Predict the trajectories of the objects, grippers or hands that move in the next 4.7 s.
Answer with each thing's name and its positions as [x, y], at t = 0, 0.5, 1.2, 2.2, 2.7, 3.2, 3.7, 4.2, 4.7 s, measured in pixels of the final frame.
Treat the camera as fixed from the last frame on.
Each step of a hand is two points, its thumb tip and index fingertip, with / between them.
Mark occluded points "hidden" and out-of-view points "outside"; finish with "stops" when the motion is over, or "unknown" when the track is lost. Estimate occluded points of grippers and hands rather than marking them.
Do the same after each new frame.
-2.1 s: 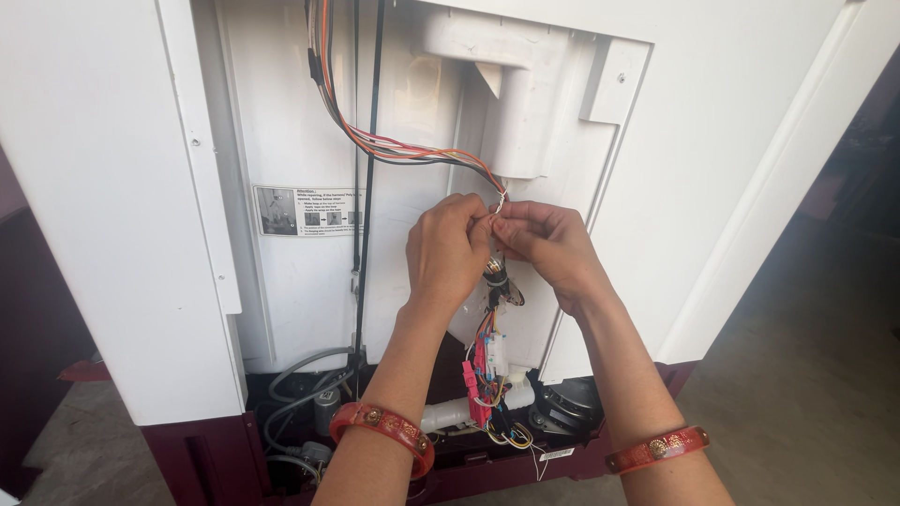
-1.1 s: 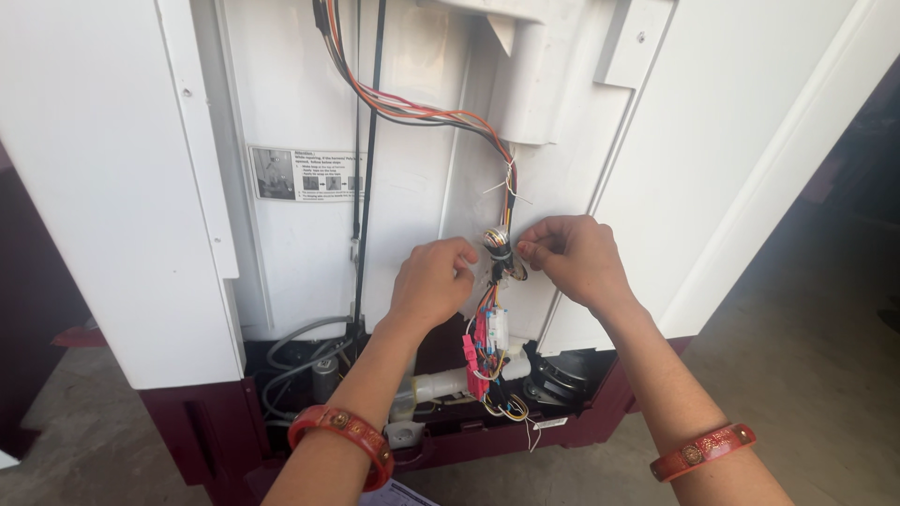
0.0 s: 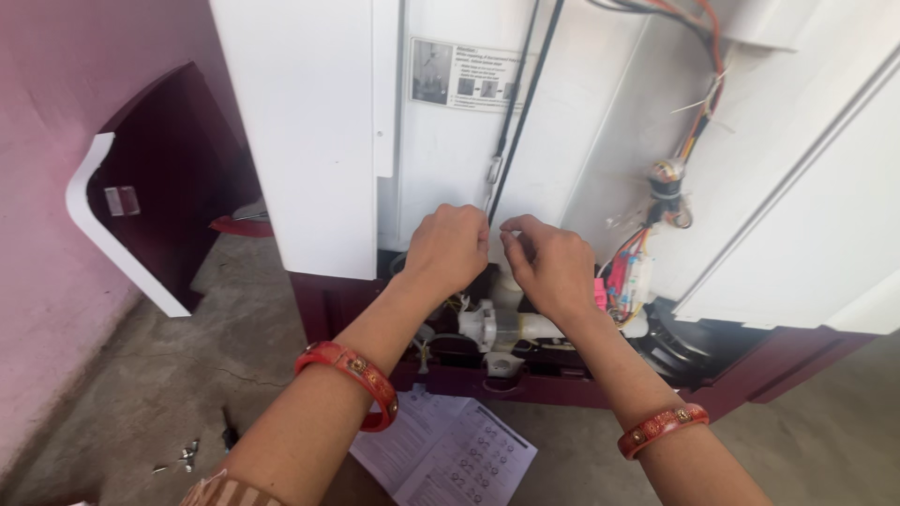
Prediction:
long black strap: [520, 119] [522, 112] [554, 50] [543, 99] [533, 122] [516, 131] [530, 139] [525, 90] [533, 109]
left hand: [477, 242]/[478, 243] [478, 209]/[481, 205] [521, 166]/[513, 172] [494, 238]/[493, 227] [456, 310]/[463, 306] [447, 300]/[452, 287] [457, 278]/[462, 265] [510, 120]/[497, 123] [519, 85]/[508, 95]
right hand: [504, 235]/[507, 230] [504, 162]/[499, 168] [529, 102]/[536, 112] [515, 184]/[528, 187] [485, 250]/[499, 254] [468, 254]/[481, 262] [485, 260]/[498, 265] [508, 186]/[506, 181] [523, 128]/[523, 141]

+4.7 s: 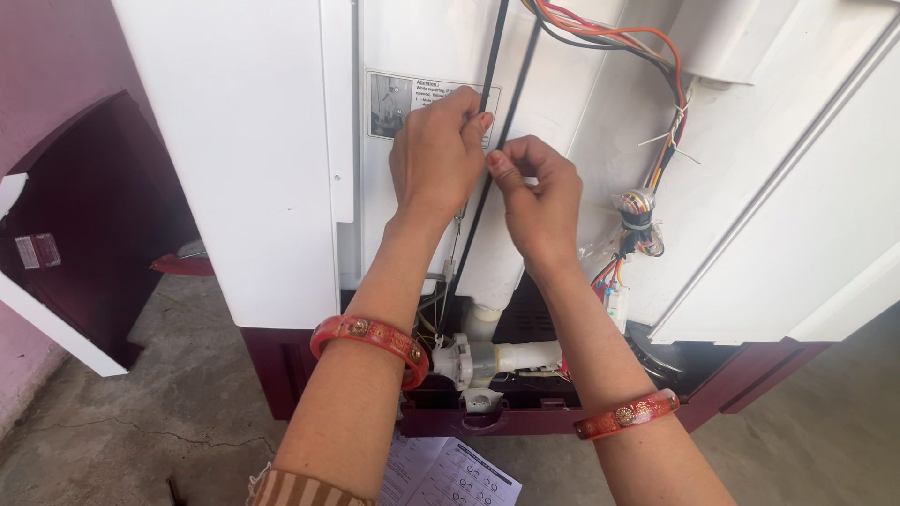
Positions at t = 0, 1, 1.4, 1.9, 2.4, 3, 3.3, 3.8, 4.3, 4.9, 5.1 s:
grey power cord: [426, 306] [426, 306] [426, 306] [426, 306] [390, 299] [400, 317] [431, 369] [464, 388] [439, 389] [445, 350] [447, 358]
long black strap: [503, 136] [489, 145] [477, 166] stops
left hand: [487, 112]/[476, 122] [477, 157]/[466, 160] [428, 277]/[426, 271] [415, 369]/[399, 344] [406, 354]/[364, 329] [404, 342]/[401, 336] [416, 325]/[423, 338] [425, 319]/[415, 331] [413, 337]/[412, 337] [450, 380]/[445, 375] [437, 369]/[439, 365]
right hand: [494, 155]/[494, 168] [483, 196]/[498, 188] [442, 285]/[448, 269] [399, 344]/[396, 311] [390, 331]/[397, 309] [405, 330]/[415, 325] [437, 368]/[455, 365] [475, 476]/[458, 456] [483, 349]/[483, 348] [442, 349]/[438, 348] [457, 360]/[455, 350]

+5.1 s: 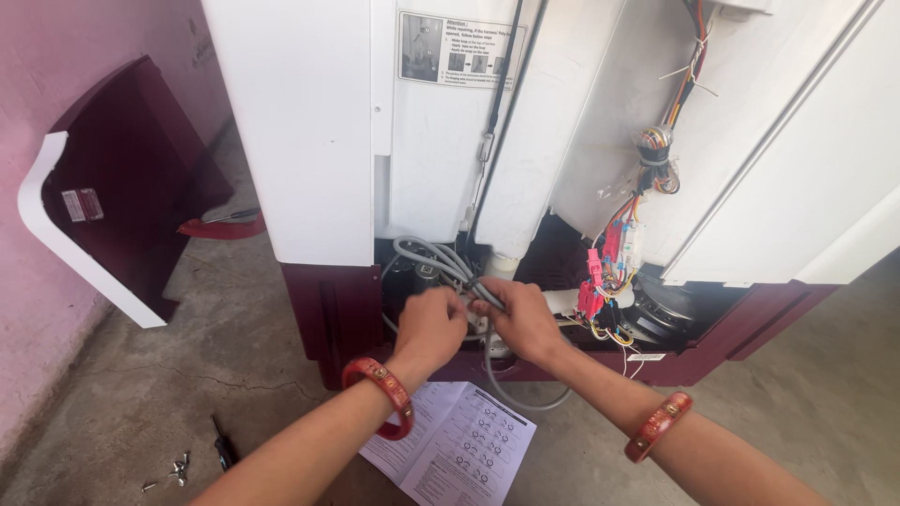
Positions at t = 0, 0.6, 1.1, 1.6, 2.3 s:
grey power cord: [475, 288] [517, 297] [551, 254] [556, 249] [520, 216]
left hand: [460, 313]/[461, 311] [481, 268]/[505, 255] [512, 241]/[529, 216] [498, 221]/[504, 209] [494, 224]/[507, 206]
right hand: [479, 306]/[476, 296] [496, 302]/[515, 279] [547, 233]/[529, 258] [543, 259]/[525, 251] [527, 227]/[526, 236]

